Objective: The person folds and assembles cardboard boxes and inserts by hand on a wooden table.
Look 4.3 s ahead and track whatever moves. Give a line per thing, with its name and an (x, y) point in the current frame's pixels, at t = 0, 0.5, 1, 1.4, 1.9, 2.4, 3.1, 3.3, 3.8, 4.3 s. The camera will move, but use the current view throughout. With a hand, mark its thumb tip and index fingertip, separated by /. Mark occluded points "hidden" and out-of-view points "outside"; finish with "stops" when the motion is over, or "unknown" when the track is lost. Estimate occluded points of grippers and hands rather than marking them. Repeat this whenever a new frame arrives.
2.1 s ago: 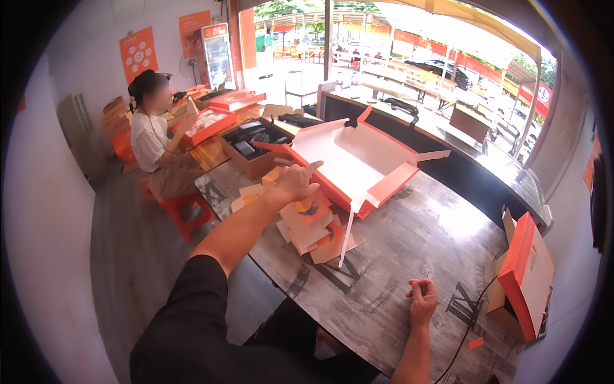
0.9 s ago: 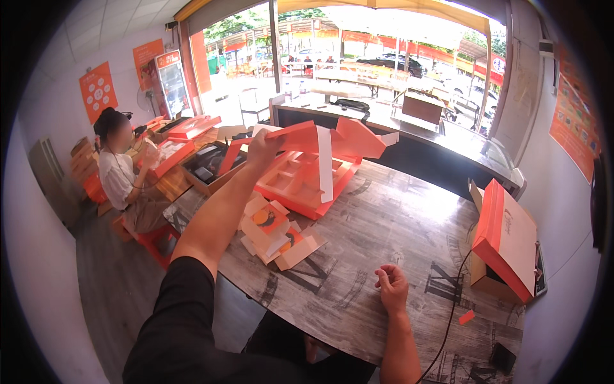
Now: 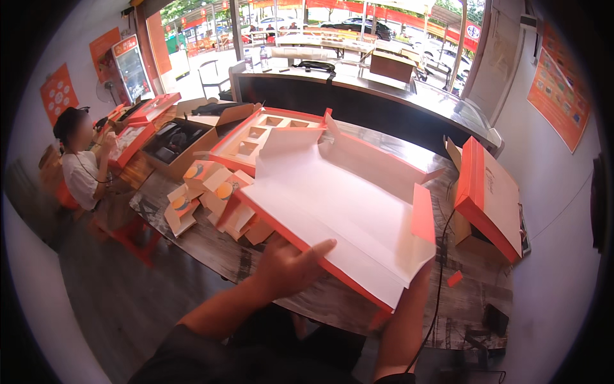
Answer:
orange cardboard box with white interior: (336, 209) (350, 220) (344, 218) (344, 218) (344, 218) (344, 218) (345, 216) (343, 218) (341, 220) (345, 223)
left hand: (323, 258)/(333, 239) (351, 328)/(361, 284) (175, 241)/(202, 227) (250, 244)/(258, 242) (264, 249)/(269, 246) (268, 250)/(272, 245) (271, 259)/(274, 243) (270, 260)/(273, 245) (265, 262)/(269, 242) (268, 260)/(266, 234)
right hand: (429, 231)/(416, 221) (443, 240)/(437, 234) (459, 264)/(452, 256) (447, 278)/(449, 270) (442, 271)/(442, 265) (438, 267)/(439, 261) (435, 279)/(438, 270) (432, 288)/(436, 277) (410, 305)/(428, 282) (417, 299)/(433, 280)

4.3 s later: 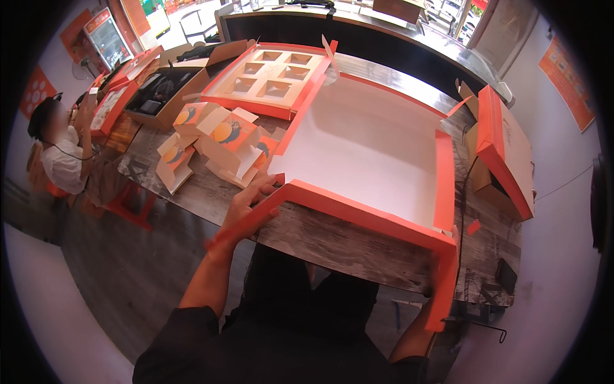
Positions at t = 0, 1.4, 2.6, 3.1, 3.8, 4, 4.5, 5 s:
orange cardboard box with white interior: (366, 161) (378, 150) (375, 147) (373, 145) (371, 153) (382, 155) (381, 157) (377, 165)
left hand: (279, 208)/(275, 178) (308, 195)/(288, 162) (307, 195)/(291, 172) (302, 197)/(301, 187) (306, 203)/(305, 189) (310, 204)/(311, 191) (306, 207)/(306, 194) (299, 211)/(295, 198)
right hand: (438, 248)/(452, 228) (431, 244)/(436, 234) (441, 242)/(445, 240) (436, 241)/(439, 238) (434, 237)/(436, 234) (439, 241)/(441, 238) (436, 249)/(437, 246) (436, 252)/(436, 245)

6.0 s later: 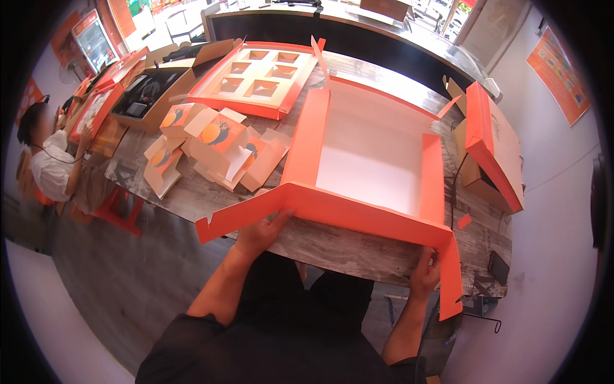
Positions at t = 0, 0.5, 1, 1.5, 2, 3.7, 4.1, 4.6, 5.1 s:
orange cardboard box with white interior: (370, 161) (371, 160) (373, 156) (370, 150) (365, 147) (371, 154) stops
left hand: (292, 209)/(288, 197) (293, 209)/(285, 194) (292, 212)/(300, 179) (310, 178)/(307, 166) (303, 202)/(301, 183) (295, 197)/(295, 177) (291, 186)/(284, 176) (292, 190)/(284, 161) (294, 189)/(286, 156)
right hand: (427, 248)/(430, 240) (424, 248)/(436, 239) (429, 247)/(433, 233) (421, 239)/(426, 223) (422, 238)/(427, 225) (428, 231)/(429, 224) (434, 227)/(433, 219) (426, 229)/(447, 219) (445, 257)/(476, 255)

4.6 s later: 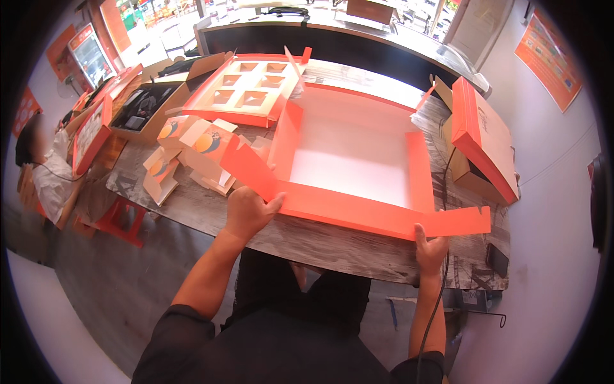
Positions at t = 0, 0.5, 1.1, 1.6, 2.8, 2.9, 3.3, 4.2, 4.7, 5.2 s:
left hand: (282, 193)/(273, 166) (283, 191)/(274, 161) (284, 220)/(268, 174) (287, 217)/(276, 176) (266, 205)/(268, 187) (263, 204)/(267, 188) (262, 197)/(268, 182) (271, 195)/(289, 194) (271, 197)/(269, 189) (265, 212)/(278, 187)
right hand: (417, 224)/(438, 213) (437, 249)/(468, 244) (392, 231)/(394, 208) (390, 229)/(392, 208) (395, 234)/(398, 211) (396, 234)/(399, 212) (401, 238)/(402, 214) (402, 239)/(403, 218) (403, 239)/(401, 223) (399, 238)/(403, 231)

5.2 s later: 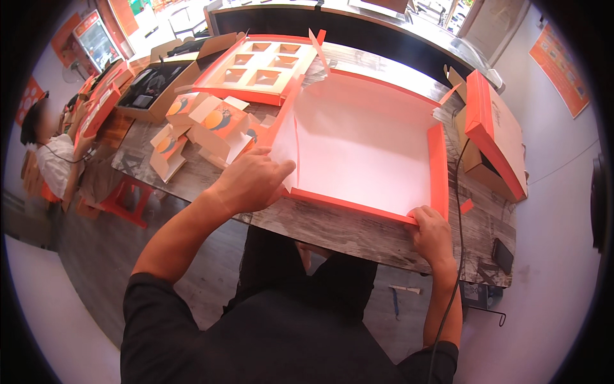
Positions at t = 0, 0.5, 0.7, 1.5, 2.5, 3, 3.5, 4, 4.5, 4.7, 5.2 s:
orange cardboard box with white interior: (363, 152) (361, 151) (363, 152) (359, 153) (362, 150) (367, 149) (364, 153) (367, 148) (345, 152) (355, 165) (376, 159)
left hand: (274, 191)/(289, 166) (304, 208)/(302, 185) (305, 206)/(304, 189) (302, 203)/(325, 183) (306, 205)/(310, 163) (317, 205)/(331, 176) (277, 128)/(298, 124) (269, 130)/(274, 124) (255, 160)/(254, 161) (276, 192)/(282, 188) (332, 220)/(338, 213)
right hand: (409, 224)/(413, 218) (404, 224)/(410, 215) (400, 224)/(410, 210) (399, 221)/(421, 198) (398, 223)/(424, 194) (401, 226)/(411, 206) (406, 231)/(406, 223) (412, 233)/(411, 226) (432, 210)/(435, 199) (436, 199)/(445, 181) (438, 215)/(445, 199)

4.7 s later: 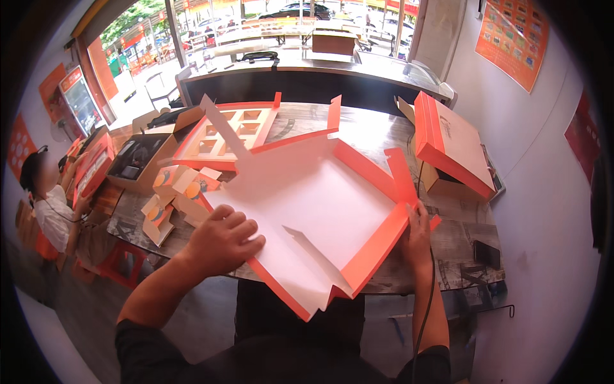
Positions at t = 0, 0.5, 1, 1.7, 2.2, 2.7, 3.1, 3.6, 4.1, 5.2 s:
orange cardboard box with white interior: (315, 213) (332, 204) (340, 204) (340, 207) (341, 204) (349, 204) (345, 205) (346, 204) (349, 201) (345, 205)
left hand: (249, 245)/(253, 241) (303, 263)/(308, 256) (343, 276)/(349, 264) (273, 274)/(269, 262) (258, 246)/(252, 223) (280, 242)/(293, 232) (281, 241)/(289, 236) (279, 239)/(300, 230) (299, 238)/(305, 237) (295, 242)/(302, 239)
right hand: (402, 224)/(407, 206) (402, 238)/(407, 222) (400, 251)/(400, 243) (400, 249)/(401, 246) (397, 251)/(400, 246) (389, 259)/(396, 246) (390, 265)/(393, 251) (395, 252)/(391, 248) (393, 249)/(388, 244) (395, 254)/(384, 246)

